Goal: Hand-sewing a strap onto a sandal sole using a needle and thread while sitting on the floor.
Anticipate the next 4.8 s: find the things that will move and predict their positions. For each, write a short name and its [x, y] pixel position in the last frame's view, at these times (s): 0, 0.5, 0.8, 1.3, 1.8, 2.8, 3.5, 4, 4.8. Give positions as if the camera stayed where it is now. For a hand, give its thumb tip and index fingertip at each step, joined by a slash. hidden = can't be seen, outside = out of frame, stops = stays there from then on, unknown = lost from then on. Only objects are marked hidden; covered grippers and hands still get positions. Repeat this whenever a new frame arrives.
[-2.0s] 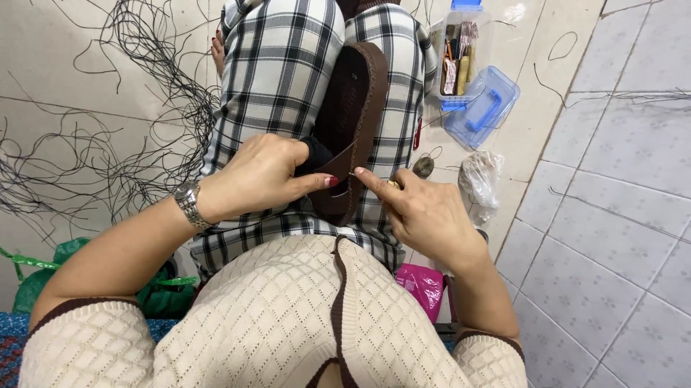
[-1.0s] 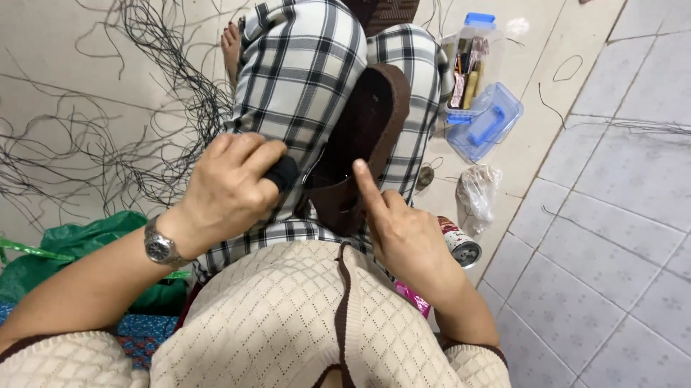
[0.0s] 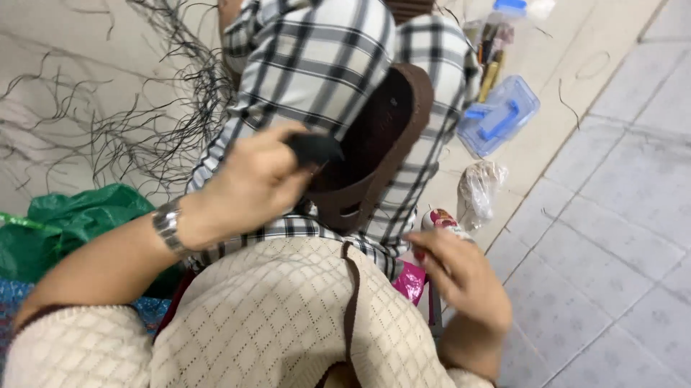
wooden-handled sewing awl: hidden [456, 218] [427, 202] [428, 214] [416, 213] [390, 212] [410, 213] [408, 205] [402, 194]
dark sewing thread: hidden [398, 201] [396, 195] [404, 200] [489, 227] hidden hidden hidden hidden
left hand: [309, 166]/[318, 166] [326, 176]/[334, 170] [327, 178]/[334, 172] [320, 180]/[331, 168] [115, 27]/[101, 24] [343, 115]/[352, 134] [333, 208]/[308, 194] [323, 203]/[291, 205] [345, 202]/[343, 214]
right hand: [427, 253]/[413, 232] [434, 205]/[437, 186] [423, 182]/[417, 173] [426, 205]/[417, 199] unknown

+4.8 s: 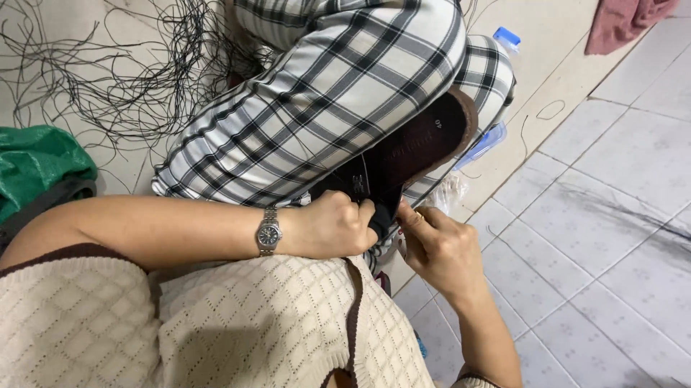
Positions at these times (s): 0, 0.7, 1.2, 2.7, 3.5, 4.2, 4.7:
brown slide sandal: [397, 156] [397, 154] [394, 160] [407, 168] [407, 168] [416, 182] [413, 174]
wooden-handled sewing awl: [416, 219] [411, 209] [412, 214] hidden hidden [411, 234] hidden
dark sewing thread: hidden hidden hidden hidden [382, 170] [379, 191] [379, 189]
left hand: [356, 216]/[352, 227] [354, 217]/[345, 224] [351, 223]/[344, 229] [366, 211]/[370, 208] [362, 170]/[338, 171] [354, 197]/[338, 200] [355, 186]/[332, 193]
right hand: [412, 221]/[394, 203] [406, 213]/[391, 201] [410, 220]/[388, 206] [400, 215]/[405, 188] [393, 222]/[399, 206] [418, 251]/[413, 217] [392, 240]/[398, 214]

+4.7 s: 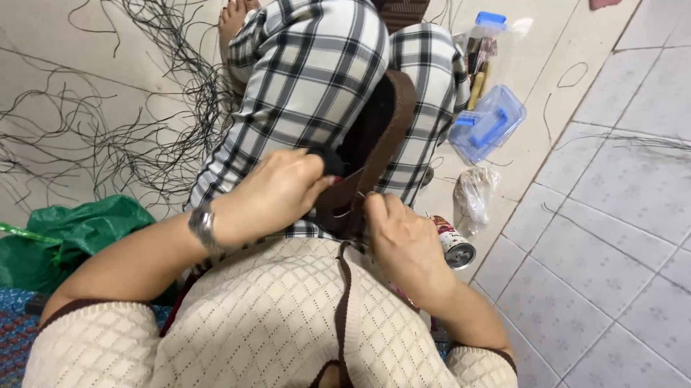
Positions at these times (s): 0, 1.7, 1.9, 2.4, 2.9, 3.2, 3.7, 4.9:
brown slide sandal: [369, 151] [376, 149] [376, 149] [376, 149] [376, 149] [391, 147] [402, 150] [365, 147]
wooden-handled sewing awl: hidden [659, 299] [604, 242] [425, 204] [460, 173] [441, 149] [466, 154] [399, 198]
dark sewing thread: [351, 176] [516, 243] [492, 233] [382, 187] hidden hidden hidden hidden
right hand: [380, 225]/[378, 197] outside/[686, 303] [575, 228]/[605, 229] [401, 181]/[401, 188] [445, 151]/[462, 129] [408, 138]/[455, 83] [432, 145]/[483, 86] [396, 206]/[367, 185]

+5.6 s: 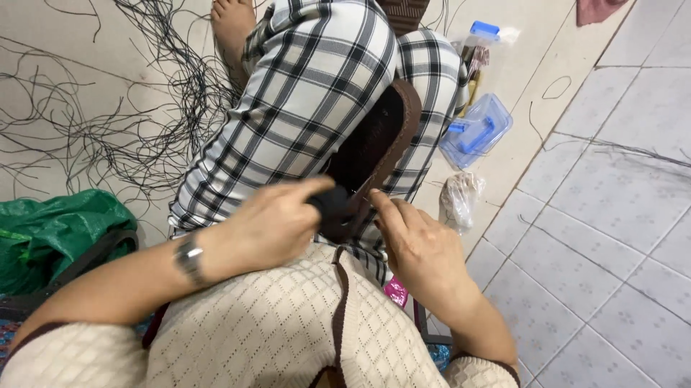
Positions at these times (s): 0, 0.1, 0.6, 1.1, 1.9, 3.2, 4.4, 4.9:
wooden-handled sewing awl: hidden hidden hidden hidden [435, 227] [415, 212] [417, 174] [432, 205]
dark sewing thread: hidden hidden hidden [355, 192] [336, 177] [378, 198] [340, 202] [340, 202]
left hand: [312, 209]/[311, 215] [287, 192]/[286, 198] [306, 231]/[331, 225] [327, 195]/[314, 197] [311, 178]/[314, 175] [336, 227]/[352, 202] [75, 115]/[59, 95] [304, 186]/[298, 164]
right hand: [387, 217]/[374, 185] [392, 219]/[376, 179] [388, 220]/[368, 183] [391, 229]/[380, 192] [426, 210]/[420, 216] [386, 196]/[387, 197] [411, 182]/[414, 174] [435, 210]/[429, 180]

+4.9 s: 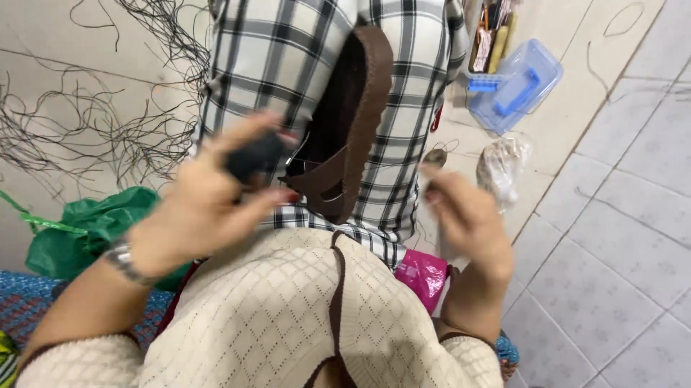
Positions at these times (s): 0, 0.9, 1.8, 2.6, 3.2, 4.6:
wooden-handled sewing awl: [434, 190] [387, 188] [378, 167] [374, 172] [355, 171] [408, 199]
dark sewing thread: [326, 196] hidden hidden hidden [303, 164] [365, 173]
left hand: [277, 181]/[269, 158] [329, 206]/[321, 208] [328, 190]/[326, 200] [320, 190]/[320, 200] [256, 165]/[248, 176] [284, 167]/[279, 164]
right hand: [439, 195]/[428, 162] [390, 202]/[356, 159] [377, 178]/[356, 164] [377, 182]/[347, 171] [358, 176]/[352, 164] [393, 205]/[392, 204]

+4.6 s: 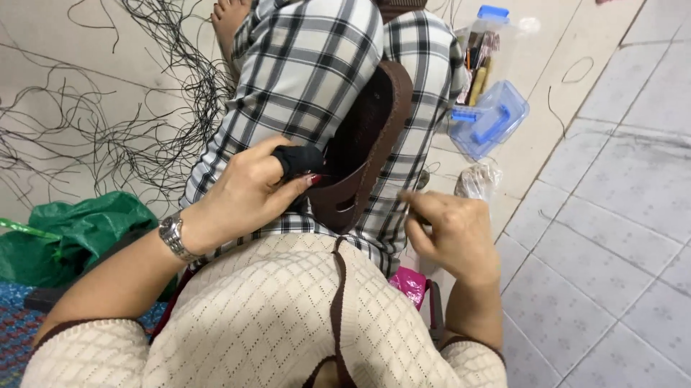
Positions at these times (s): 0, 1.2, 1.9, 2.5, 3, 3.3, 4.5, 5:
wooden-handled sewing awl: [419, 217] hidden [424, 187] [505, 189] [399, 193] [397, 194] [377, 193] [410, 218]
dark sewing thread: [383, 190] [393, 187] [428, 168] hidden hidden hidden [337, 179] [379, 200]
left hand: [311, 180]/[306, 177] [290, 190]/[289, 177] [310, 186]/[269, 189] [121, 93]/[111, 65] [333, 203]/[294, 201] [334, 203]/[293, 200] [317, 186]/[302, 190] [290, 159]/[298, 153]
right hand: [405, 221]/[403, 221] [444, 208]/[451, 184] [393, 174]/[392, 180] [497, 186]/[499, 166] [392, 203]/[369, 181] [391, 207]/[365, 183] [374, 205]/[356, 173] [405, 227]/[399, 212]

